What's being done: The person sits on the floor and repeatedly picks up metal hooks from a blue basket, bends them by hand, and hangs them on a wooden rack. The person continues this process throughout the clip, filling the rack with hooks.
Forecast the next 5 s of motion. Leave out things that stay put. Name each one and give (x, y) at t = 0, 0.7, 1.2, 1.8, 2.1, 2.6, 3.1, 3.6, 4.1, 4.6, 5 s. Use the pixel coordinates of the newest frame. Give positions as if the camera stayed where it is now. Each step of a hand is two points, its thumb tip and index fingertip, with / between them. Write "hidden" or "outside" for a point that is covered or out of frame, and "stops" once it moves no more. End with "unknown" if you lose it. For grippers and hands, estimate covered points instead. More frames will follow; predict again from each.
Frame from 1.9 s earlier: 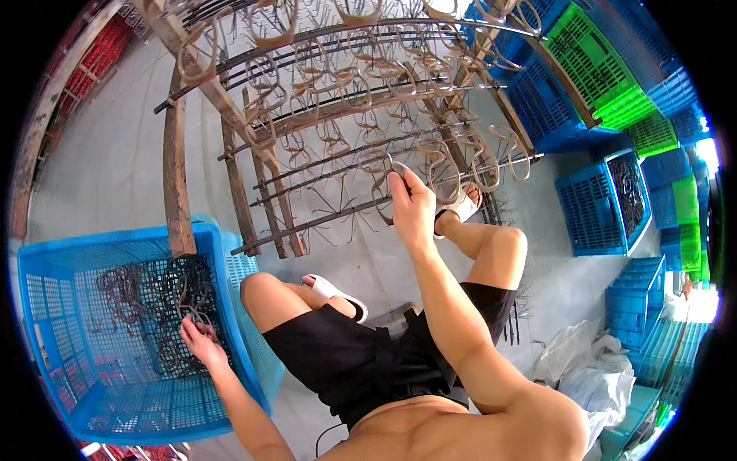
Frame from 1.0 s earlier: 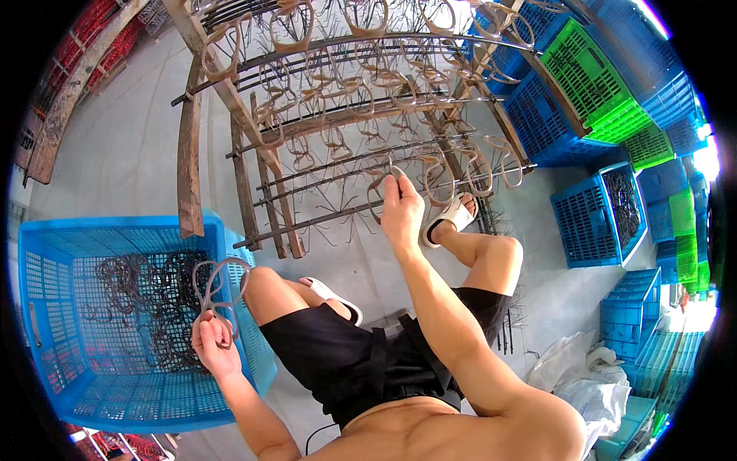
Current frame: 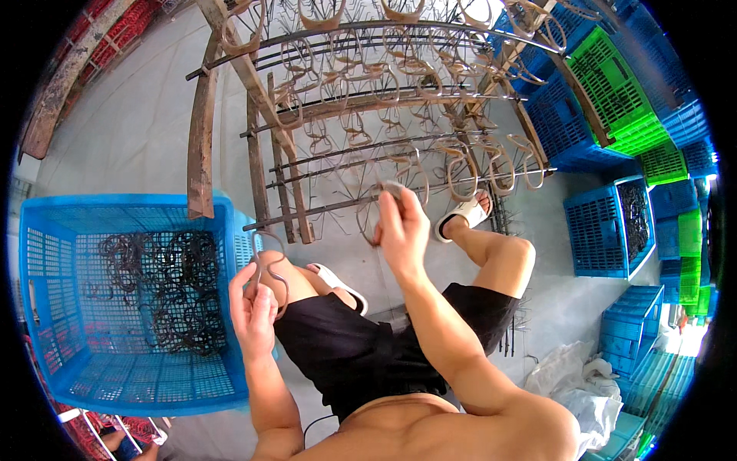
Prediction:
brown eyeglass frame: (374, 213) (366, 194) (348, 197) (361, 189) (360, 196) stops
brown eyeglass frame: (268, 274) (270, 282) (263, 282) (294, 288) (249, 251) (310, 203) (309, 202) (293, 200) (297, 199) (316, 202) (306, 201)
left hand: (261, 288)/(257, 267) (257, 294)/(253, 279) (253, 292)/(248, 280) (272, 299)/(274, 290) (241, 245)/(246, 240) (286, 203)/(295, 200) (284, 205)/(298, 202) (280, 218)/(289, 219) (287, 215)/(292, 219) (300, 207)/(306, 216) (278, 178)/(287, 183)
right hand: (386, 196)/(381, 198) (376, 176)/(374, 188) (352, 178)/(352, 187) (360, 203)/(375, 182) (318, 250)/(321, 259) (322, 192)/(324, 192) (318, 190)/(316, 202) (298, 209)/(303, 193) (306, 205)/(305, 212) (318, 204)/(317, 212) (309, 204)/(310, 202)

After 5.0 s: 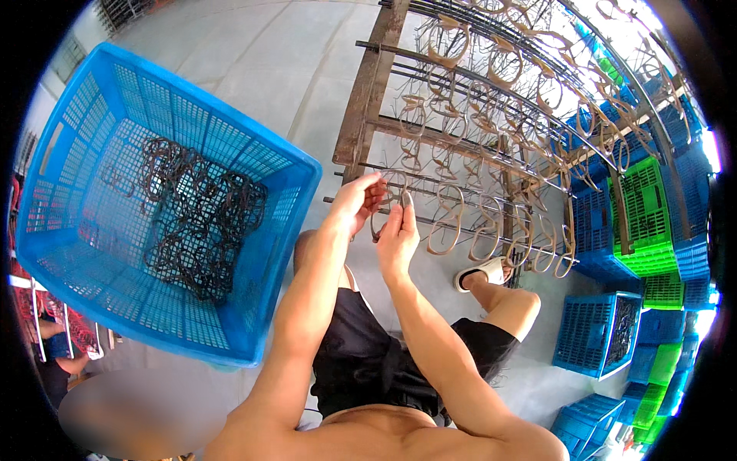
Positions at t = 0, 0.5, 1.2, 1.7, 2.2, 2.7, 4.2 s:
brown eyeglass frame: (391, 204) (410, 200) (383, 213) (389, 209) (385, 203) (405, 210) (379, 230)
left hand: (376, 173)/(382, 181) (394, 181)/(389, 194) (373, 180)/(378, 193) (388, 178)/(383, 189) (377, 215)/(379, 208) (383, 209)/(388, 213) (255, 196)/(235, 181)
right hand: (395, 208)/(393, 207) (405, 210)/(398, 212) (394, 210)/(390, 213) (397, 212)/(397, 205) (391, 210)/(401, 197) (407, 210)/(405, 206) (509, 262)/(505, 258)

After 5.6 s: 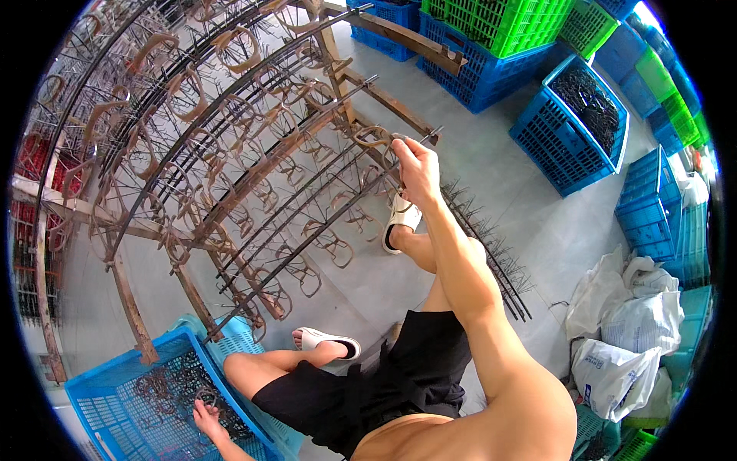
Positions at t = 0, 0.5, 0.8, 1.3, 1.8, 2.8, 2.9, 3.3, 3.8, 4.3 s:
brown eyeglass frame: (207, 401) (197, 390) (192, 402) (195, 380) (343, 189) (369, 168) (370, 167) (358, 169) stops
brown eyeglass frame: hidden hidden hidden hidden hidden hidden hidden hidden (218, 406) (202, 400)
left hand: (193, 401)/(200, 400) (185, 394)/(188, 390) (182, 415)/(185, 408) (202, 408)/(203, 399) (225, 402)/(224, 397) (220, 407)/(216, 411) (220, 407)/(216, 410) (203, 416)/(204, 413) (210, 410)/(211, 407) (197, 414)/(199, 411)
right hand: (396, 142)/(390, 147) (397, 144)/(398, 148) (399, 137)/(400, 139) (203, 392)/(204, 380) (355, 192)/(354, 197) (385, 159)/(386, 156) (384, 159)/(385, 156) (364, 165)/(362, 170) (367, 159)/(367, 164) (366, 159)/(367, 163)

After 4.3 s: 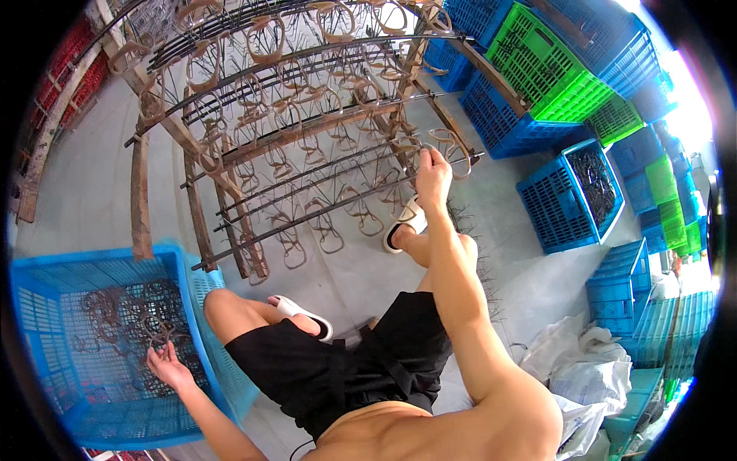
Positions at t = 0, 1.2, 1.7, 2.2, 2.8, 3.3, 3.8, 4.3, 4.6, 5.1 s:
brown eyeglass frame: (158, 337) (225, 279) (286, 300) (340, 249) (373, 170) (370, 174) (371, 176) (367, 174) (366, 172) (377, 170)
brown eyeglass frame: (158, 337) (194, 293) (240, 326) (318, 292) (306, 289) (310, 289) (309, 289) (324, 289) stops
left hand: (148, 350)/(150, 348) (211, 318)/(225, 320) (226, 315)/(241, 317) (299, 298)/(301, 292) (272, 305)/(281, 303) (279, 305)/(286, 302) (279, 305)/(287, 302) (292, 304)/(300, 300) stops
right hand: (425, 152)/(422, 156) (230, 300)/(223, 296) (284, 284)/(278, 279) (342, 258)/(345, 245) (392, 165)/(383, 175) (381, 171)/(374, 177) (379, 170)/(377, 177) (377, 167)/(374, 175) (376, 167)/(375, 175) (384, 165)/(382, 170)

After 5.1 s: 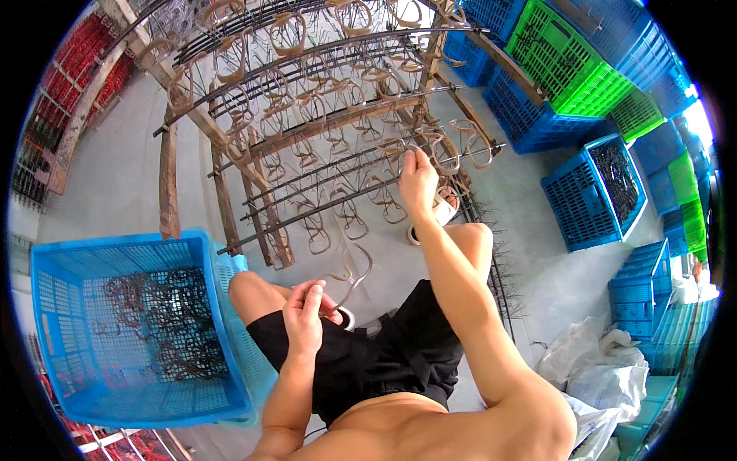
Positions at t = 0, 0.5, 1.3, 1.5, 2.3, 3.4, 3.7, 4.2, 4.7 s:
brown eyeglass frame: (349, 274) (349, 275) (379, 169) (379, 170) (368, 172) (363, 180) stops
brown eyeglass frame: hidden hidden hidden hidden hidden (189, 312) (248, 295) (331, 220) (325, 193)
brown eyeglass frame: hidden hidden hidden hidden hidden (186, 311) (197, 276) (243, 272) (244, 308)
left hand: (318, 288)/(325, 284) (315, 288)/(323, 284) (190, 294)/(189, 294) (207, 319)/(194, 323) (208, 320)/(199, 327) (177, 298)/(178, 295) (241, 304)/(236, 297) (237, 317)/(235, 305) (235, 327)/(236, 320)
right hand: (409, 154)/(407, 159) (409, 153)/(405, 157) (378, 175)/(376, 171) (378, 169)/(373, 173) (378, 170)/(375, 176) (342, 192)/(358, 185) (259, 272)/(257, 290) (338, 210)/(336, 209) (332, 186)/(329, 195)

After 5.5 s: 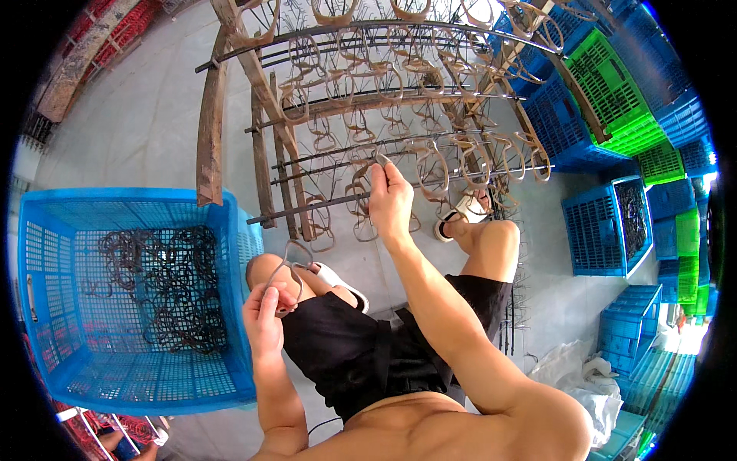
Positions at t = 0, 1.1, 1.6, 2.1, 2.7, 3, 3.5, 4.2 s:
brown eyeglass frame: (533, 157) (533, 157) (533, 157) (533, 157) (533, 157) (533, 157) (533, 157) (602, 166)
brown eyeglass frame: (509, 158) (509, 158) (509, 158) (509, 158) (509, 158) (509, 158) (509, 158) (586, 169)
brown eyeglass frame: (474, 160) (474, 160) (474, 160) (474, 160) (474, 160) (474, 160) (474, 160) (543, 171)
brown eyeglass frame: (432, 169) (432, 169) (432, 169) (432, 169) (432, 169) (432, 169) (432, 169) (506, 180)
brown eyeglass frame: (374, 179) (381, 187) (381, 187) (381, 187) (381, 187) (381, 187) (381, 187) (409, 196)
brown eyeglass frame: (290, 271) (333, 195) (319, 195) (330, 195) (324, 191) (324, 200) (352, 201) (278, 215)
black rod with wire hooks: (403, 189) (403, 189) (403, 189) (403, 189) (403, 189) (403, 189) (403, 189) (446, 202)
left hand: (269, 290)/(281, 289) (304, 194)/(309, 193) (298, 205)/(310, 203) (314, 207)/(315, 205) (306, 207)/(313, 205) (304, 206)/(311, 211) (281, 206)/(279, 204) (224, 267)/(211, 250)
right hand: (377, 168)/(375, 181) (346, 180)/(340, 191) (335, 191)/(331, 204) (342, 195)/(336, 205) (330, 195)/(329, 206) (325, 198)/(327, 206) (410, 275)/(406, 268) (589, 176)/(593, 166)

